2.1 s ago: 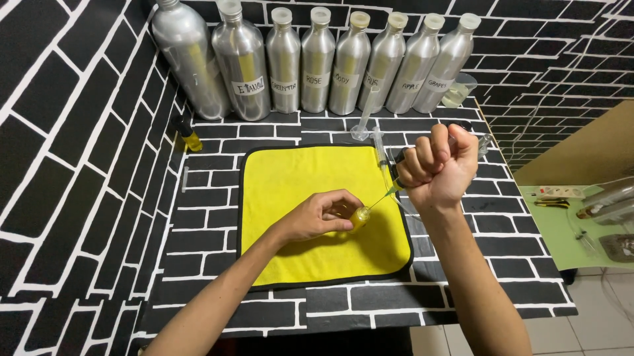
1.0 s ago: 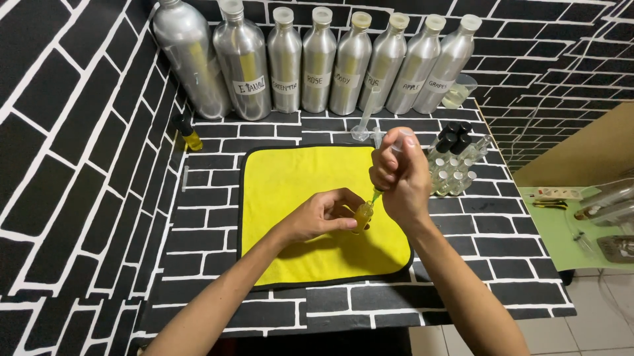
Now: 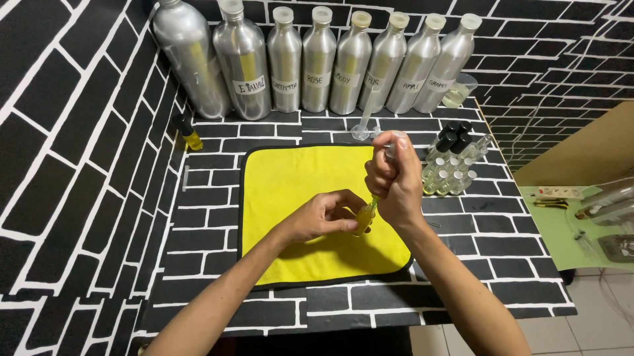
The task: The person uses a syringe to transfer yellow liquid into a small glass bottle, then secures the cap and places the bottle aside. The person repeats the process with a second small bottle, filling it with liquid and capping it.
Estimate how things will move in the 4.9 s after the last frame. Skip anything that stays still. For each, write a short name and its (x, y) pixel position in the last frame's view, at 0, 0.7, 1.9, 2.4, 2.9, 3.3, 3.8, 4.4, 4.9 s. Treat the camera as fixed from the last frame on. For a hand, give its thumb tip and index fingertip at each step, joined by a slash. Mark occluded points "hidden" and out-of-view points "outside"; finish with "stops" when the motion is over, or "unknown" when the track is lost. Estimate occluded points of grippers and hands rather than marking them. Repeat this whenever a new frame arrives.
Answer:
syringe with green needle hub: (383, 176) (390, 175) (419, 163) (422, 165) stops
right hand: (403, 140)/(377, 140) (416, 132)/(394, 129) (464, 121)/(438, 151) (467, 123)/(447, 151) (466, 124)/(451, 151) (465, 125)/(452, 151) stops

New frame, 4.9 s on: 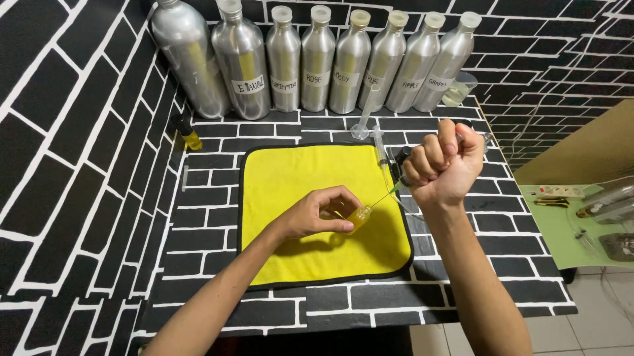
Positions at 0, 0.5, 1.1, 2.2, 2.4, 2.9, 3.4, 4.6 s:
small glass bottle of yellow liquid: (358, 218) (358, 217) (358, 217) (327, 171) (326, 169) (323, 168) (321, 167) (330, 177)
syringe with green needle hub: (423, 166) (424, 165) (425, 165) (379, 186) (377, 191) stops
black spray pump with dip tube: hidden hidden hidden hidden hidden hidden (381, 140) (349, 166)
left hand: (354, 228)/(360, 207) (353, 229)/(360, 207) (354, 228)/(361, 207) (331, 182)/(324, 161) (330, 181)/(323, 160) (329, 178)/(320, 158) (327, 175)/(320, 156) (336, 186)/(333, 166)
right hand: (460, 126)/(452, 151) (457, 128)/(450, 153) (457, 128)/(449, 152) (361, 179)/(372, 170) (382, 169)/(390, 166) (399, 177)/(407, 179) (393, 136)/(386, 128) (356, 163)/(350, 155)

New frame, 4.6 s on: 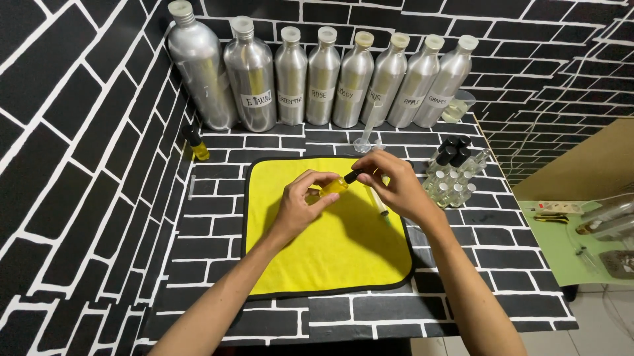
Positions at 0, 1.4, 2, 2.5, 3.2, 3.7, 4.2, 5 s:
small glass bottle of yellow liquid: (333, 188) (335, 190) (356, 204) (351, 192) (368, 178) (376, 182) (373, 186) (372, 187)
black spray pump with dip tube: (352, 177) (352, 183) (365, 181) (375, 179) (383, 154) (385, 157) (379, 172) (376, 172)
left hand: (339, 197)/(336, 177) (342, 198)/(341, 180) (351, 213)/(359, 211) (348, 205)/(350, 184) (344, 197)/(330, 179) (334, 189)/(324, 171) (331, 198)/(318, 175) (332, 197)/(318, 174)
right hand: (359, 174)/(353, 167) (351, 182)/(362, 190) (359, 177)/(375, 204) (365, 161)/(375, 192) (380, 154)/(370, 159) (404, 144)/(371, 171) (386, 152)/(372, 185) (385, 151)/(368, 185)

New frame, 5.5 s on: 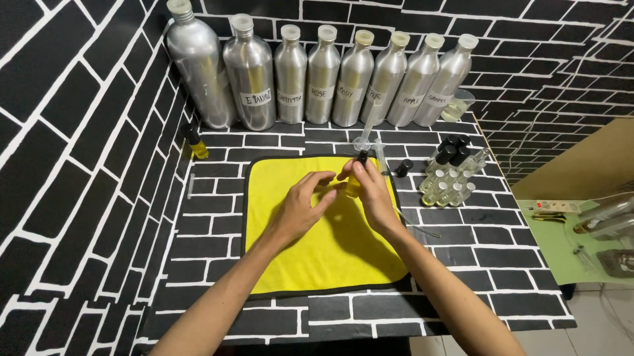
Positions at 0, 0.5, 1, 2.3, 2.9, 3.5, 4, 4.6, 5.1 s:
small glass bottle of yellow liquid: (354, 183) (333, 185) (330, 182) (330, 182) (330, 182) (330, 182) (329, 186) (327, 178) (331, 181)
syringe with green needle hub: (381, 209) (381, 209) (378, 196) (397, 179) stops
black spray pump with dip tube: (363, 157) (340, 168) (338, 165) (339, 164) (347, 168) hidden hidden hidden hidden
black bottle cap: (403, 168) (403, 168) (403, 168) hidden (380, 145) (356, 171) (351, 176) (339, 160) (334, 156)
left hand: (338, 195)/(336, 177) (346, 198)/(333, 187) (339, 193)/(330, 186) (336, 192)/(329, 185) (335, 192)/(328, 180) (334, 194)/(330, 177) (335, 195)/(331, 178) (331, 184)/(328, 173) (330, 182)/(330, 175)
right hand: (358, 162)/(344, 168) (361, 154)/(355, 148) (381, 181)/(380, 185) (399, 171)/(409, 159) (386, 150)/(383, 134) (366, 169)/(360, 157) (358, 177)/(355, 166) (383, 172)/(380, 167) (376, 180)/(374, 173)

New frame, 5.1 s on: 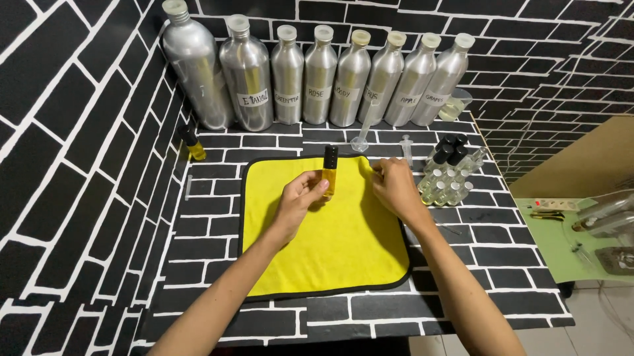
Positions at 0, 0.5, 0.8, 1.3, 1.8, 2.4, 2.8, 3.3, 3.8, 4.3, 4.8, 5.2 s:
small glass bottle of yellow liquid: (329, 182) (322, 176) (323, 178) (325, 181) (327, 184) (325, 187) (323, 189) (321, 191) (304, 179) (314, 187) stops
black bottle cap: (331, 157) (322, 154) (311, 149) (319, 152) (318, 161) (310, 157) (310, 157) (321, 166) (301, 153) (311, 164) (312, 168) (315, 173)
left hand: (328, 183)/(328, 176) (325, 179)/(320, 165) (311, 175)/(308, 161) (322, 176)/(315, 159) (326, 184)/(320, 160) (313, 170)/(313, 159) (310, 170)/(310, 161) (323, 177)/(321, 169) (295, 165)/(300, 154) (308, 175)/(309, 161) (314, 181)/(311, 165) (318, 186)/(311, 168)
right hand: (374, 181)/(372, 174) (338, 182)/(324, 160) (330, 193)/(312, 176) (335, 184)/(318, 168) (340, 179)/(323, 166) (333, 186)/(316, 175) (333, 188)/(317, 179) (342, 180)/(326, 167) (339, 187)/(325, 183) (374, 171)/(365, 163) (351, 197)/(349, 182) (332, 198)/(331, 178)

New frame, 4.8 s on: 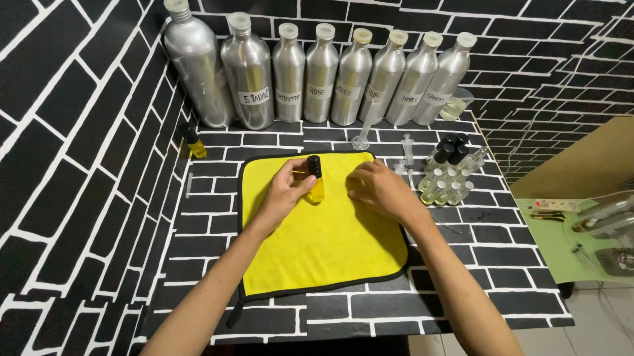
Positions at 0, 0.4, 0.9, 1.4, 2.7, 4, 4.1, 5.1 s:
small glass bottle of yellow liquid: (315, 189) (316, 186) (287, 166) hidden hidden (210, 146) stops
black bottle cap: (314, 166) (317, 170) (284, 149) (222, 132) hidden (203, 130) stops
small clear glass bottle with black cap: (438, 158) (438, 158) (438, 158) (438, 158) (438, 158) (440, 144) (434, 141) (337, 183)
left hand: (316, 179)/(313, 163) (319, 184)/(313, 166) (287, 160)/(279, 138) (228, 141)/(218, 122) (224, 140)/(211, 117) (329, 214)/(329, 190) (329, 214)/(329, 189) (334, 198)/(333, 181)
right hand: (353, 195)/(351, 180) (333, 196)/(333, 176) (338, 196)/(341, 177) (336, 197)/(341, 178) (371, 167)/(364, 159) (446, 146)/(449, 135) (443, 141)/(448, 129) (351, 177)/(352, 165)

